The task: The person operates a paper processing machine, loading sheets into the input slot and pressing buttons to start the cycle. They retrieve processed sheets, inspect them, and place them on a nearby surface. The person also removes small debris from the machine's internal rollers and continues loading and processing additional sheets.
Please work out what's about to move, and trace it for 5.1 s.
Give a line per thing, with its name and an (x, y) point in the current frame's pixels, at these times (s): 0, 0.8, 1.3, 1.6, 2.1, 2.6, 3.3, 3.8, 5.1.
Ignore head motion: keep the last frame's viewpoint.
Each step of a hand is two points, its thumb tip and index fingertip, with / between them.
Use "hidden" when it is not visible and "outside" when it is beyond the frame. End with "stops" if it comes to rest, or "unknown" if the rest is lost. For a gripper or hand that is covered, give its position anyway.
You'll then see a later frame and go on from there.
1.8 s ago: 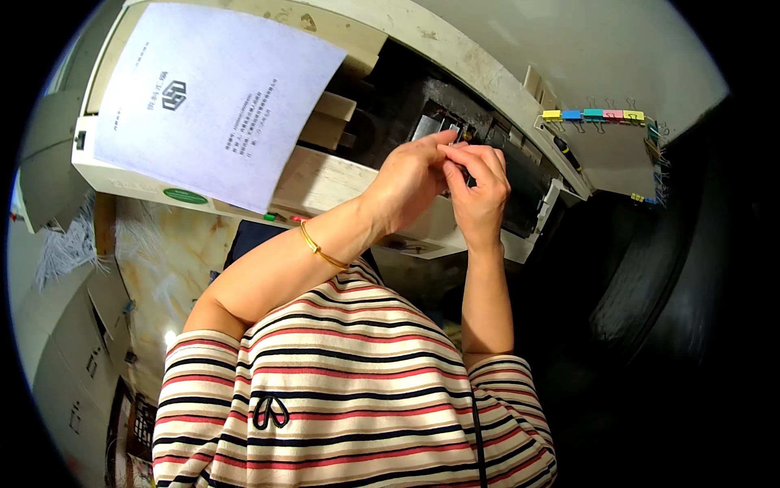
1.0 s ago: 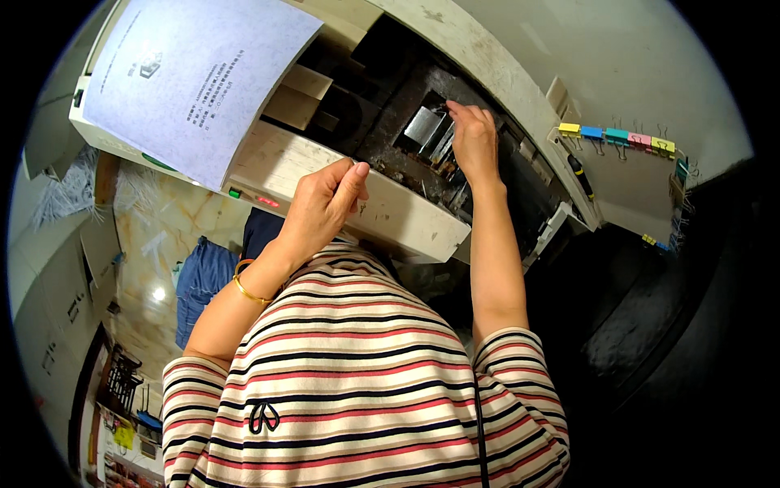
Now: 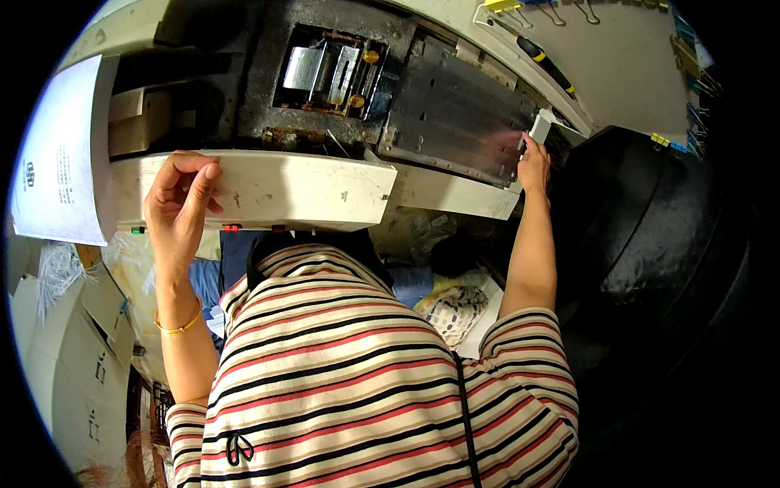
right hand: (527, 154)/(524, 135) (527, 152)/(525, 135) (527, 149)/(524, 141) (525, 148)/(524, 140) (538, 161)/(542, 158) (342, 58)/(344, 51) (346, 41)/(342, 36) (338, 45)/(340, 43) (470, 86)/(479, 82)

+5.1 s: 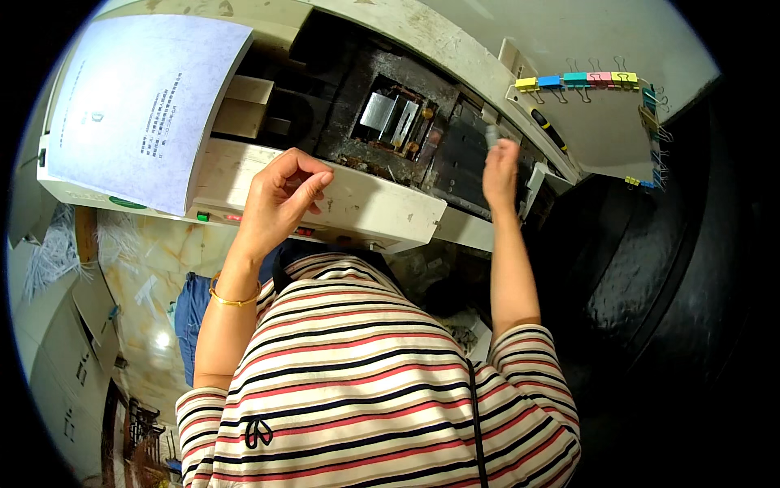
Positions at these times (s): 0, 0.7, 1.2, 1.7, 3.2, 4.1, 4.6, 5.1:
small metal blade: (492, 138) (450, 139) (469, 138) (455, 161) (429, 111) (453, 126) (448, 160) (404, 197)
left hand: (328, 176)/(326, 178) (326, 174)/(322, 177) (326, 174)/(324, 176) (325, 173)/(323, 176) (324, 172)/(323, 172) (329, 170)/(326, 172) (329, 170)/(328, 171) (382, 189)/(389, 178)
right hand: (491, 144)/(497, 141) (441, 142)/(450, 139) (458, 141)/(456, 147) (444, 160)/(449, 161) (419, 110)/(429, 104) (459, 121)/(448, 118) (491, 156)/(463, 152) (414, 213)/(412, 205)

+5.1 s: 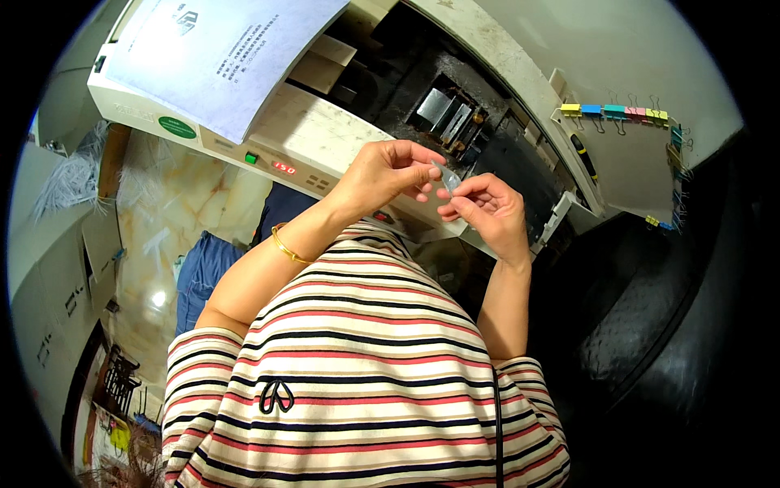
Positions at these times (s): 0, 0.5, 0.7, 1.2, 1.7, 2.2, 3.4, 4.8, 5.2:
small metal blade: (451, 182) (446, 179) (443, 180) (437, 186) (447, 200) (448, 198) (488, 171) (496, 213) (492, 212)
left hand: (434, 169)/(440, 163) (427, 160)/(431, 161) (425, 159)/(430, 161) (422, 166)/(428, 169) (435, 167)/(438, 167) (434, 166)/(433, 171) (388, 121)/(387, 118) (490, 176)/(490, 175) (487, 174)/(485, 174)
right hand: (457, 198)/(457, 191) (448, 188)/(449, 177) (442, 191)/(446, 181) (439, 198)/(440, 191) (450, 195)/(444, 192) (450, 196)/(447, 192) (492, 171)/(486, 169) (503, 208)/(485, 184) (499, 205)/(482, 181)

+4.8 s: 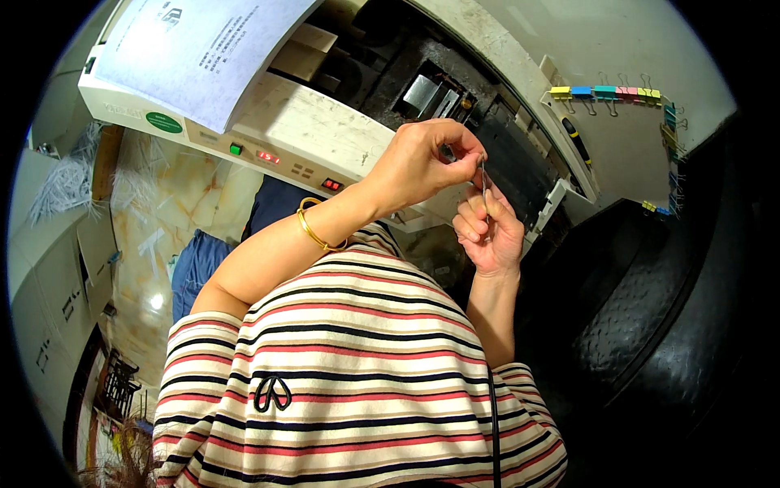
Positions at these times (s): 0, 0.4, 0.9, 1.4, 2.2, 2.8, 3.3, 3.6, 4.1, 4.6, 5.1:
small metal blade: (485, 195) (481, 195) (482, 195) (476, 192) (479, 183) (504, 186) (471, 165) (471, 157) (487, 123) (476, 126) (470, 134)
left hand: (477, 157)/(477, 157) (474, 155)/(472, 156) (469, 159)/(469, 159) (465, 153)/(464, 157) (470, 156)/(470, 154) (437, 119)/(430, 116) (370, 107)/(369, 103) stops
right hand: (492, 191)/(473, 166) (488, 188)/(470, 164) (487, 190)/(469, 167) (480, 186)/(462, 163) (487, 188)/(467, 168) (508, 185)/(496, 170) (469, 161)/(470, 156) (468, 147)/(468, 143) (494, 132)/(490, 114) (485, 134)/(480, 122) (478, 144)/(468, 135)

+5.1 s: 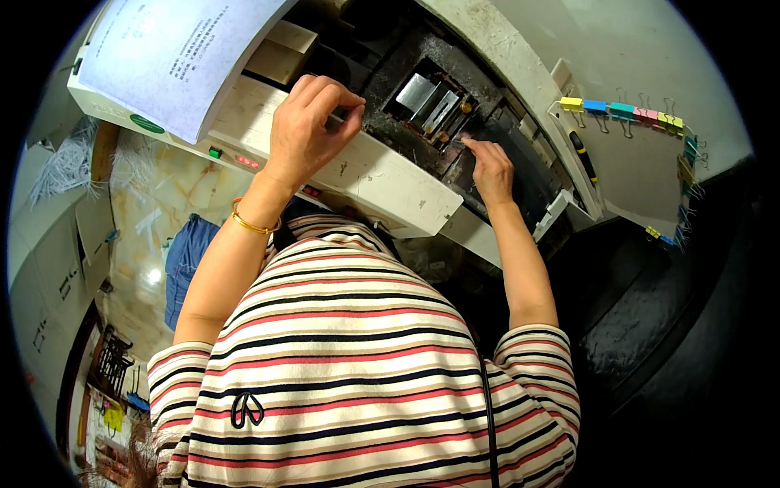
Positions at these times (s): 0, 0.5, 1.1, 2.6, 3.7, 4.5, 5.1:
lavender-covered bound book: (173, 41) (173, 41) (173, 41) (173, 41) (172, 30) (130, 89) hidden
small metal blade: (468, 139) (489, 127) (479, 108) (530, 66) (523, 60) hidden hidden
left hand: (352, 108)/(353, 102) (355, 109)/(354, 103) (362, 111)/(355, 108) (371, 115)/(365, 108) (186, 126)/(192, 116) (153, 162)/(173, 143) (38, 257)/(31, 236)
right hand: (477, 150)/(467, 140) (496, 125)/(495, 119) (492, 106)/(490, 102) (543, 85)/(549, 70) (396, 63)/(398, 66) (257, 57)/(249, 55) unknown

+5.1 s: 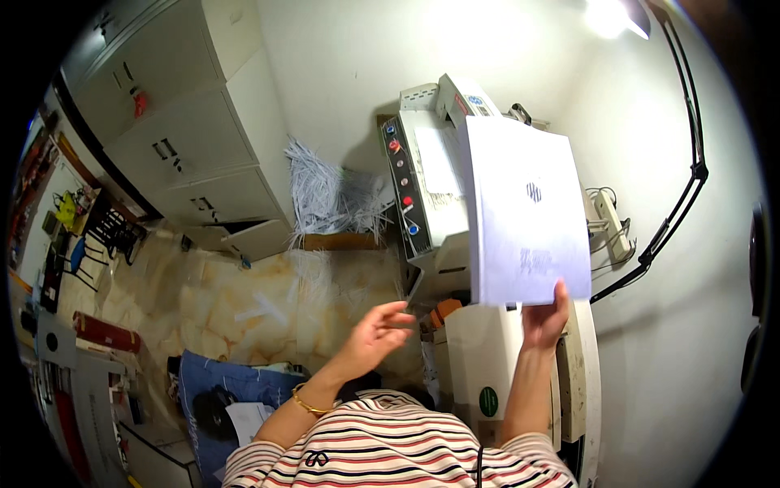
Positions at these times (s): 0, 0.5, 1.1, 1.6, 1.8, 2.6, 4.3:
lavender-covered bound book: (529, 212) (494, 103) (505, 111) (400, 121) (388, 126) stops
stack of white printed sheets: (247, 422) (247, 422) (247, 422) (247, 422) (247, 422) (246, 410) (275, 416)
left hand: (401, 335)/(402, 305) (290, 305)/(288, 297) (311, 261)/(309, 257) (256, 350)/(260, 353) (251, 398)/(255, 397) (331, 382)/(337, 381) (302, 392)/(320, 397)
right hand: (562, 283)/(551, 263) (529, 127)/(525, 129) (536, 140)/(535, 141) (366, 165)/(364, 168) (261, 222)/(262, 228) (249, 378)/(260, 373) (226, 409)/(241, 430)

